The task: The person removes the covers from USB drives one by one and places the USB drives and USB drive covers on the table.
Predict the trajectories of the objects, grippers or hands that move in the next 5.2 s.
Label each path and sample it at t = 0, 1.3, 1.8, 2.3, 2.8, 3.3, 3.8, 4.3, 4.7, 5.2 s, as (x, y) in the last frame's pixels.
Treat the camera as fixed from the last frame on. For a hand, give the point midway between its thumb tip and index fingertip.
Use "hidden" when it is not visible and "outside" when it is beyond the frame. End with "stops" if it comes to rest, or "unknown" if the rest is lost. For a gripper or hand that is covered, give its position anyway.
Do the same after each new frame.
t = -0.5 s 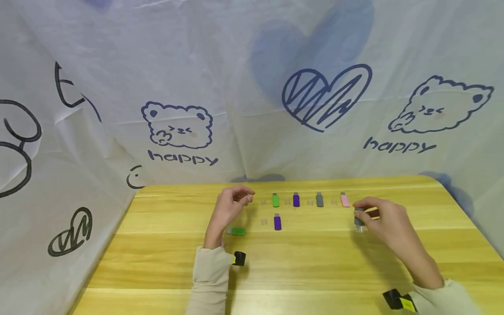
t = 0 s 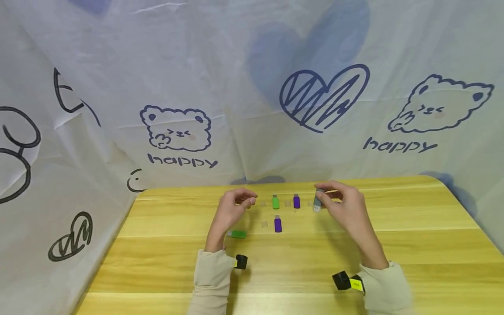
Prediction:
gray USB drive: (318, 200) (293, 201) (289, 202) (289, 202) (288, 203) (287, 203) (287, 204) (288, 203) (290, 204) (290, 207)
clear USB drive cover: (317, 208) (287, 201) (284, 197) (284, 198) stops
left hand: (254, 197) (282, 198) (282, 196) (281, 195) (281, 196) (280, 196) (280, 195) (281, 194) (282, 194) (283, 198)
right hand: (311, 189) (295, 197) (288, 200) (285, 202) (284, 203) (284, 204) (284, 203) (286, 204) stops

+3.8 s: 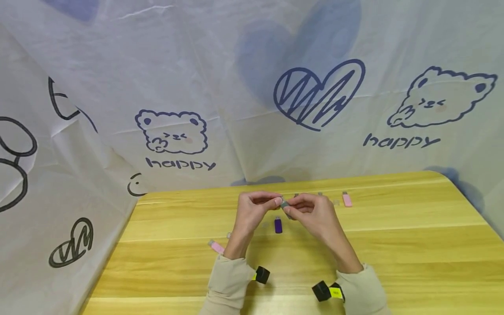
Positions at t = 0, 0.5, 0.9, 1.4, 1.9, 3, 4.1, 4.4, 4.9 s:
gray USB drive: (285, 205) (285, 204) (288, 205) (288, 208) (289, 210) (302, 221) stops
clear USB drive cover: (281, 200) (282, 200) (284, 200) (283, 203) (264, 193) (271, 202) (290, 220) stops
left hand: (278, 195) (279, 195) (280, 195) (281, 198) (264, 188) (267, 198) (288, 216) (289, 219) (285, 208)
right hand: (282, 204) (284, 204) (286, 205) (286, 207) (288, 210) (297, 214) (330, 199) (364, 198) (364, 198)

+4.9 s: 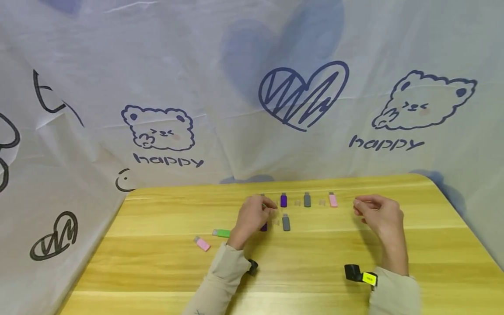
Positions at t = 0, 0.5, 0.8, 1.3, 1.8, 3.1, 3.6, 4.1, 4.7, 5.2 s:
pink USB drive: (202, 244) (202, 244) (202, 244) (202, 244) (199, 243) (234, 218) (260, 206) (266, 201) (259, 203) (258, 203)
clear USB drive cover: (197, 239) (197, 239) (197, 239) (197, 239) (195, 238) (226, 213) (251, 201) (256, 196) (254, 199) (252, 199)
left hand: (272, 206) (220, 180) (199, 180) (172, 178) (163, 180) (188, 183) (228, 187) (250, 194) stops
right hand: (349, 198) (328, 192) (298, 193) (236, 214) (202, 236) (225, 214) (250, 202) (257, 197) (254, 200) (254, 200)

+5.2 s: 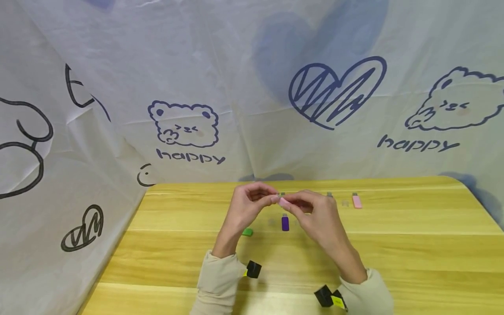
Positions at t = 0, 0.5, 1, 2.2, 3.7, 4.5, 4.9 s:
pink USB drive: (285, 203) (284, 202) (303, 198) (336, 216) (334, 222) stops
clear USB drive cover: (279, 199) (278, 198) (254, 186) (264, 193) (298, 208) (323, 219) (323, 222)
left hand: (275, 194) (274, 193) (252, 185) (260, 190) (293, 205) (319, 214) (320, 216)
right hand: (280, 200) (280, 200) (300, 195) (331, 209) (358, 207) (388, 210) (388, 210)

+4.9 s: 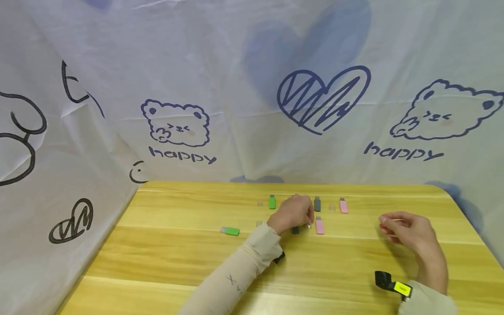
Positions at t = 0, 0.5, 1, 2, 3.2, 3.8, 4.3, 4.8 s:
green USB drive: (232, 231) (232, 231) (232, 231) (232, 231) hidden hidden (251, 217) (274, 205)
clear USB drive cover: (223, 230) (223, 230) (223, 230) (223, 230) (223, 231) (231, 226) (243, 213) (269, 201)
left hand: (307, 219) (296, 207) (268, 190) (222, 182) (205, 184) (209, 183) (222, 182) (237, 184)
right hand: (373, 216) (371, 217) (359, 206) (295, 194) (227, 229) (234, 225) (242, 213) (266, 200)

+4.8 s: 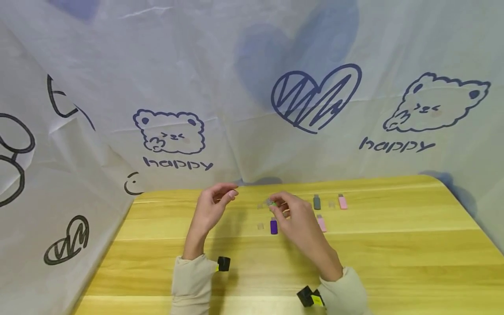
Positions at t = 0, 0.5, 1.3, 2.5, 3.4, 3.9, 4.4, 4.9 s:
green USB drive: (275, 207) (295, 196) (290, 198) (275, 202) (290, 201) (331, 198) (351, 211) (350, 223)
clear USB drive cover: (269, 203) (290, 192) (284, 194) (270, 198) (257, 193) (261, 195) (264, 197) (266, 199)
left hand: (235, 189) (250, 191) (268, 194) (268, 196) (254, 192) (259, 193) (259, 194) (262, 197)
right hand: (267, 202) (289, 195) (287, 196) (274, 201) (288, 199) (325, 193) (345, 205) (343, 216)

